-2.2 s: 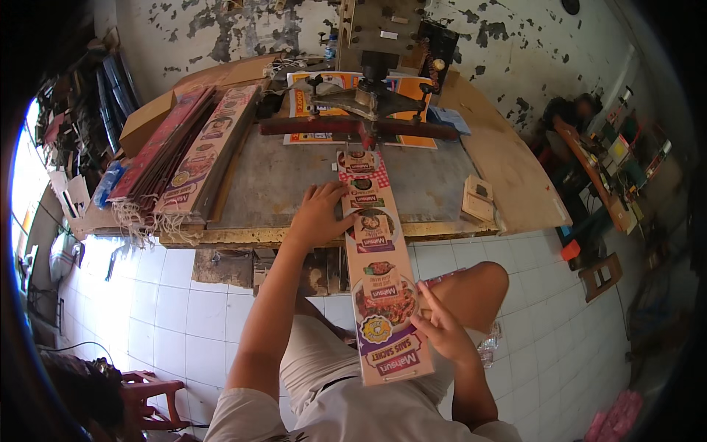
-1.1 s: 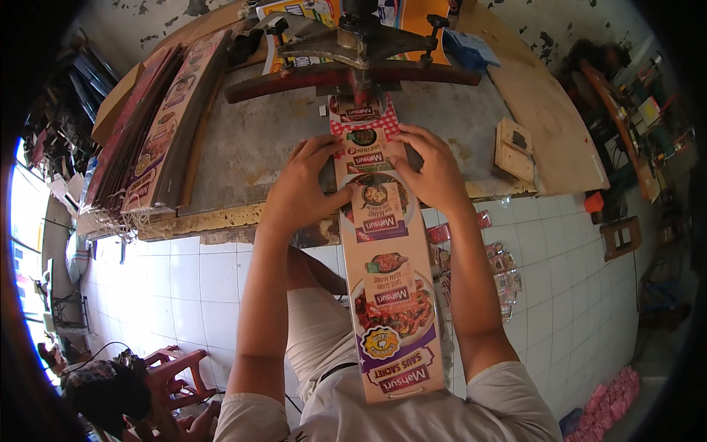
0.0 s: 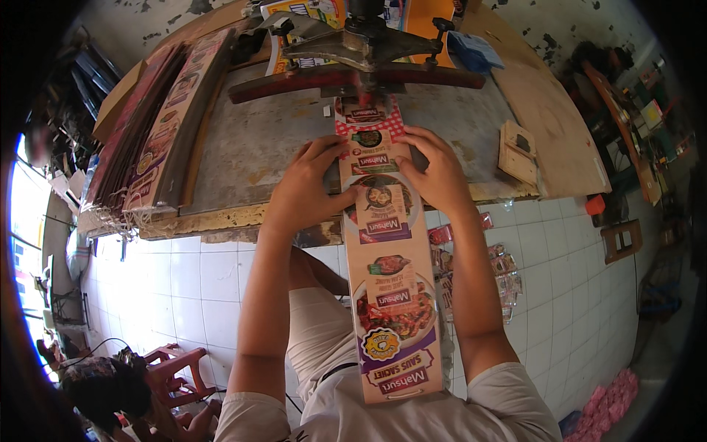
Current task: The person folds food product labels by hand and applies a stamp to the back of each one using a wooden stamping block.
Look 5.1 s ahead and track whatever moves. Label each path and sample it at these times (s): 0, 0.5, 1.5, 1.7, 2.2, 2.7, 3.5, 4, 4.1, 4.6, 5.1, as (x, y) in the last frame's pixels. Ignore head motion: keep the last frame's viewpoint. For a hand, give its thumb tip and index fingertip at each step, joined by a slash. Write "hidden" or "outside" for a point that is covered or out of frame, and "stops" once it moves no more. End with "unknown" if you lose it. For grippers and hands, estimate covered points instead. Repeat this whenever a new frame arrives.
wooden stamping block: (518, 154) (518, 154) (518, 154) (518, 154) (515, 152) (397, 199) (384, 210) stops
left hand: (357, 190)/(345, 147) (355, 191)/(344, 148) (355, 189)/(343, 146) (354, 188)/(342, 147) (354, 189)/(344, 147) (336, 162)/(342, 143) stops
right hand: (400, 159)/(403, 140) (398, 161)/(402, 140) (398, 161)/(402, 141) (398, 160)/(404, 138) (515, 178)/(521, 157) (406, 246)/(401, 218) (480, 179)/(493, 162) (481, 166)/(489, 159) (479, 169)/(488, 160) (484, 168)/(489, 162) (489, 162)/(492, 160)

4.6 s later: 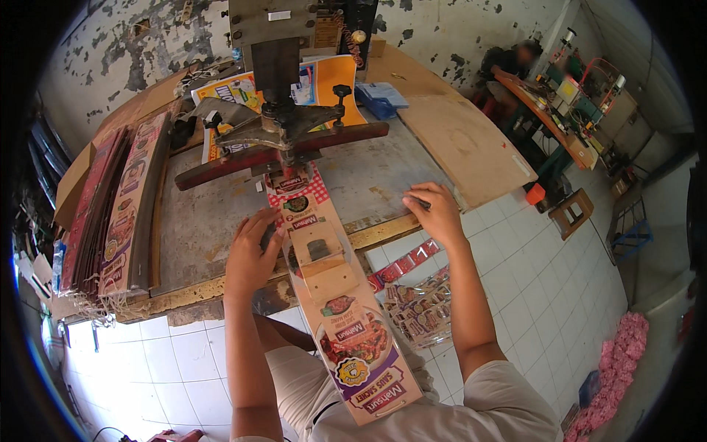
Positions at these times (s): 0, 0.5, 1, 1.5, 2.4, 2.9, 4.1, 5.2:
left hand: (278, 230)/(277, 215) (278, 230)/(276, 215) (279, 229)/(278, 214) (277, 231)/(280, 222) (288, 254)/(282, 254) (290, 260)/(278, 261) (299, 278)/(298, 259) (302, 275)/(302, 259)
right hand: (405, 202)/(409, 195) (409, 194)/(412, 192) (336, 221)/(329, 212) (335, 254)/(312, 222) (331, 257)/(319, 219) (333, 258)/(321, 221) (346, 257)/(337, 242) (347, 257)/(341, 242)

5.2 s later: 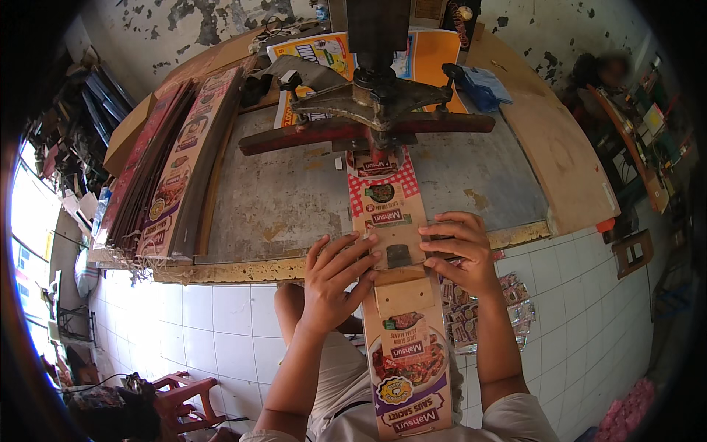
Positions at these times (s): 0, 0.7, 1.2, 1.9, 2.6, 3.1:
wooden stamping block: (400, 269) (400, 269) (398, 268) (426, 250) (394, 223) (378, 172)
left hand: (370, 273)/(375, 257) (369, 273)/(375, 255) (368, 272)/(371, 253) (359, 256)/(355, 227) (362, 257)/(359, 229) (361, 259)/(359, 231)
right hand: (424, 264)/(423, 247) (425, 265)/(424, 244) (425, 264)/(426, 236) (429, 302)/(435, 274) (406, 261)/(403, 237) (389, 197)/(385, 178)

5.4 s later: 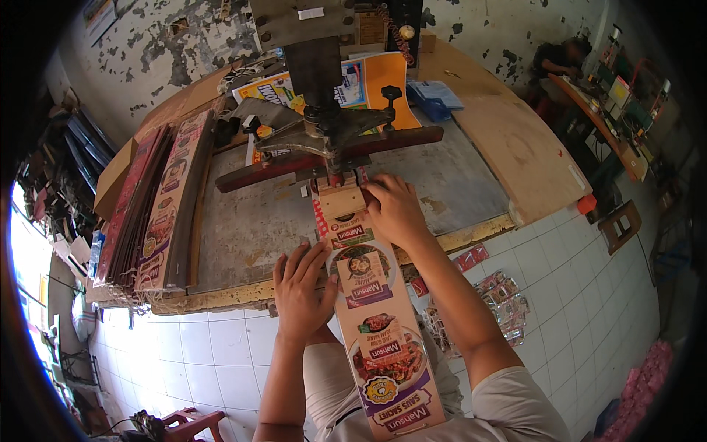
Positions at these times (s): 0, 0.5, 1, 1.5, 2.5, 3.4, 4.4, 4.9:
wooden stamping block: (341, 197) (341, 197) (345, 195) (342, 199) (474, 197) stops
left hand: (328, 278)/(325, 251) (328, 278)/(325, 251) (332, 278)/(328, 251) (337, 278)/(330, 250) (331, 295)/(324, 278) stops
right hand: (373, 202)/(367, 189) (371, 200)/(366, 187) (375, 199)/(369, 184) (358, 216)/(362, 200) (462, 237)/(471, 224) (412, 273)/(417, 253) stops

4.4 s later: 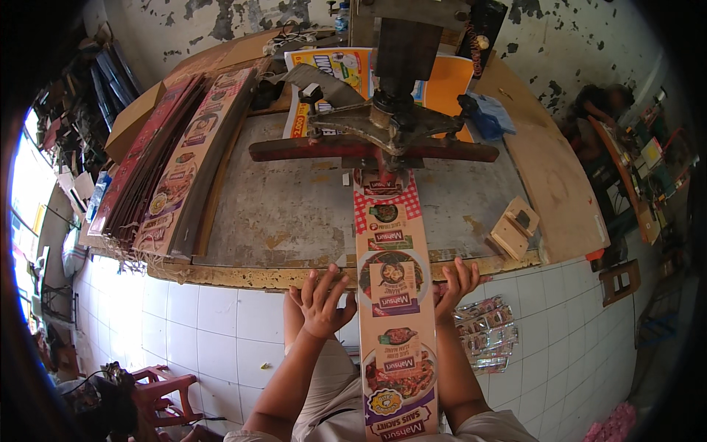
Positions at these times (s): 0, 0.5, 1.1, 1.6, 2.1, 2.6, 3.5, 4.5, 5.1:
long printed Mahsuri sauce label strip: (395, 315) (395, 315) (395, 315) (395, 315) (395, 315) (395, 315) (398, 312) (392, 273) (391, 267)
left hand: (347, 290)/(344, 278) (348, 290)/(344, 277) (348, 290)/(344, 278) (347, 291)/(344, 276) (347, 290)/(345, 269) (350, 291)/(347, 268) (354, 291)/(349, 265) (362, 286)/(358, 257) (359, 281)/(358, 251)
right hand: (434, 287)/(445, 268) (433, 288)/(444, 268) (434, 288)/(444, 269) (433, 286)/(443, 266) (432, 278)/(444, 260) (432, 277)/(445, 259) (434, 345)/(442, 306) (439, 285)/(448, 261) (419, 254)/(420, 230)

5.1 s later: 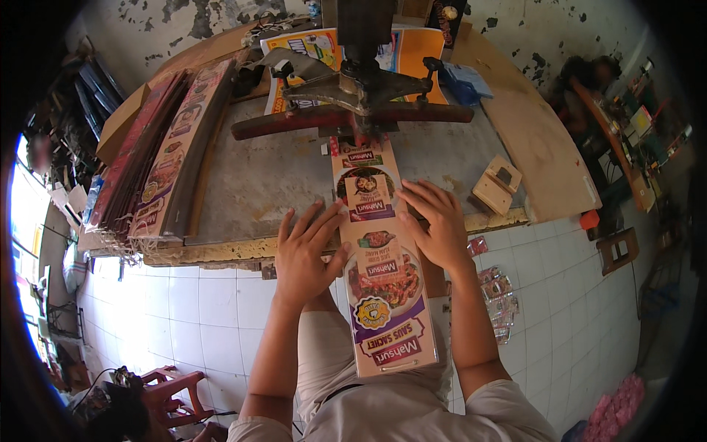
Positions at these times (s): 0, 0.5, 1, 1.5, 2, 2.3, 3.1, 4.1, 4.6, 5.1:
wooden stamping block: (497, 185) (497, 185) (497, 185) (497, 185) (497, 185) (497, 185) (497, 185) (499, 186) (494, 185) (382, 215)
left hand: (344, 245)/(341, 215) (343, 244)/(340, 214) (342, 244)/(341, 214) (343, 244)/(341, 214) (343, 244)/(341, 214) (342, 243)/(340, 214) (335, 239)/(337, 217) (333, 247)/(337, 223) (334, 254)/(338, 229) (334, 257)/(333, 230)
right hand: (402, 215)/(401, 193) (402, 216)/(401, 192) (402, 215)/(402, 192) (402, 215)/(402, 193) (402, 215)/(402, 192) (403, 215)/(402, 191) (407, 210)/(405, 193) (472, 212)/(483, 193) (479, 213)/(483, 196) (385, 265)/(380, 241)

